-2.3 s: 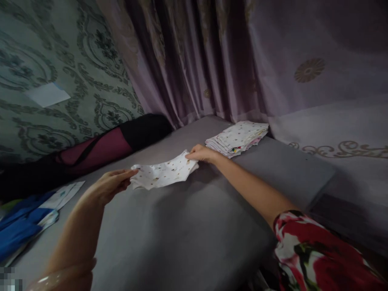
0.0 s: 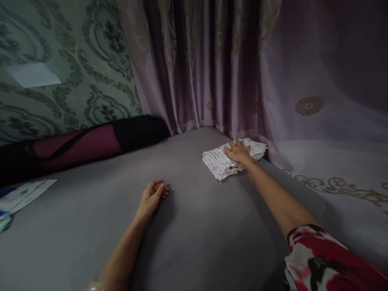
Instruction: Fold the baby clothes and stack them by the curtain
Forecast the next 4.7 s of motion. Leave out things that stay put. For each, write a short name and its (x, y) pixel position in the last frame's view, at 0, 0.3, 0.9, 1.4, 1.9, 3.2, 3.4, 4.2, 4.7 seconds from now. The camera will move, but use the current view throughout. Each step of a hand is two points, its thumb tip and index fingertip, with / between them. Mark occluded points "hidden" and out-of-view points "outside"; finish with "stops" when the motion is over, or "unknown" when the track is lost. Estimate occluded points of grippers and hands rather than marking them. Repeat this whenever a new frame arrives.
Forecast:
left hand: (167, 183)/(164, 181) (166, 184)/(165, 183) (165, 186)/(164, 185) (165, 186)/(165, 185) (165, 187)/(165, 185) (165, 187)/(165, 186) (165, 186)/(165, 185) (159, 187)/(161, 182) (139, 191)/(146, 188)
right hand: (225, 147)/(229, 143) (221, 158)/(224, 152) (225, 156)/(228, 155) (225, 161)/(226, 156) (219, 158)/(218, 157) unknown

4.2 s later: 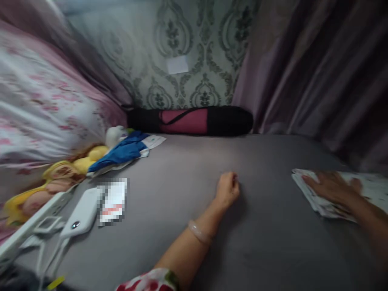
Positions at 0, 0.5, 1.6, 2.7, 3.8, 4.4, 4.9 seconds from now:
blue Pepsi T-shirt: (121, 153) (121, 153) hidden (248, 173) (228, 198) (232, 191) (233, 191)
left hand: (236, 181)/(238, 178) (217, 175)/(221, 175) unknown

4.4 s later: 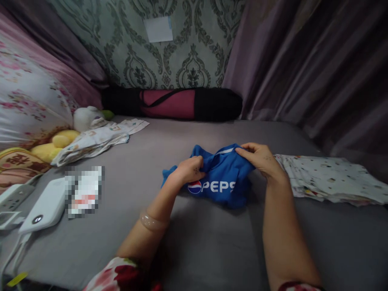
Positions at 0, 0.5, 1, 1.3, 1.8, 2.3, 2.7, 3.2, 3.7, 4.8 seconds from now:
blue Pepsi T-shirt: (215, 178) (216, 178) (215, 178) (212, 178) (203, 171) (159, 189) (177, 134) hidden hidden hidden
left hand: (203, 175)/(202, 170) (199, 172)/(203, 167) (201, 156)/(201, 157) (193, 147)/(192, 152) (161, 114)/(159, 115) (114, 21)/(117, 30) unknown
right hand: (235, 149)/(236, 150) (238, 150)/(240, 151) (238, 152)/(239, 155) (240, 153)/(239, 155) (255, 118)/(251, 118) (282, 26)/(281, 30) (256, 33)/(264, 33) unknown

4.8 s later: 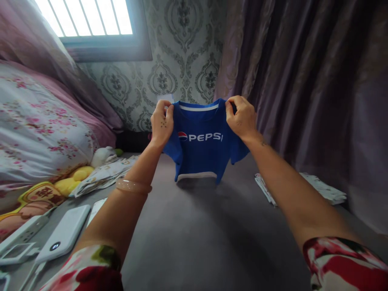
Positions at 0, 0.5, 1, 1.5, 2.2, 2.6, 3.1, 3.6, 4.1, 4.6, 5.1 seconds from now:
blue Pepsi T-shirt: (201, 144) (199, 158) (190, 206) (192, 228) (193, 204) (194, 207) (194, 205) (197, 207) (198, 206) stops
left hand: (173, 106)/(174, 107) (147, 110)/(149, 105) (159, 130)/(159, 132) (176, 175)/(176, 177) (178, 162)/(177, 164) (181, 163)/(180, 166) (181, 163)/(179, 165) (194, 161)/(194, 162) (210, 173)/(209, 168) (208, 175)/(208, 168) (211, 173)/(209, 167)
right hand: (227, 101)/(225, 104) (247, 106)/(241, 101) (221, 127)/(221, 131) (207, 175)/(209, 177) (204, 163)/(205, 164) (202, 162)/(203, 166) (202, 162)/(202, 163) (223, 163)/(225, 168) (220, 172)/(220, 173) (217, 173)/(214, 168) (224, 166)/(221, 163)

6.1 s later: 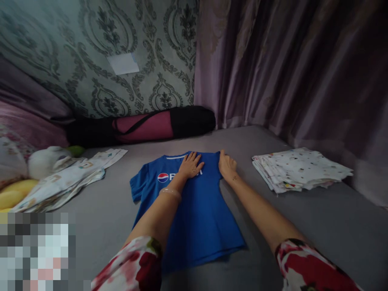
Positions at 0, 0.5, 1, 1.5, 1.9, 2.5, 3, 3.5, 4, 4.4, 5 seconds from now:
blue Pepsi T-shirt: (189, 204) (190, 204) (190, 204) (187, 202) (183, 204) (182, 204) (182, 203) (180, 205) (179, 201) (183, 202) (181, 205)
left hand: (204, 163)/(201, 155) (203, 163)/(201, 155) (186, 157)/(188, 151) (135, 174)/(135, 176) (139, 177)/(135, 176) (133, 171)/(129, 171) (128, 174)/(132, 170) (126, 174)/(125, 172) unknown
right hand: (224, 157)/(221, 154) (212, 155)/(210, 149) (201, 161)/(203, 154) (184, 157)/(183, 153) (154, 168)/(153, 161) (148, 171)/(152, 161) (147, 171)/(152, 162) (146, 172)/(152, 162) (197, 166)/(192, 165) (235, 218)/(236, 223) (240, 236)/(235, 234)

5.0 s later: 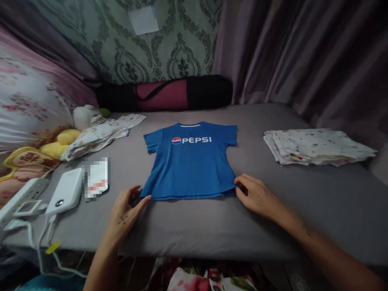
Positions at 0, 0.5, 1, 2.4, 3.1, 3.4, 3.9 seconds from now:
left hand: (149, 194)/(142, 186) (145, 192)/(146, 184) (141, 198)/(149, 193) (153, 177)/(151, 181) (142, 184)/(144, 189) (139, 189)/(140, 193) (175, 157)/(175, 150)
right hand: (238, 187)/(234, 186) (241, 189)/(234, 184) (247, 194)/(236, 196) (161, 150)/(161, 153) (150, 143)/(149, 142) (146, 151)/(145, 147) (191, 143)/(192, 137)

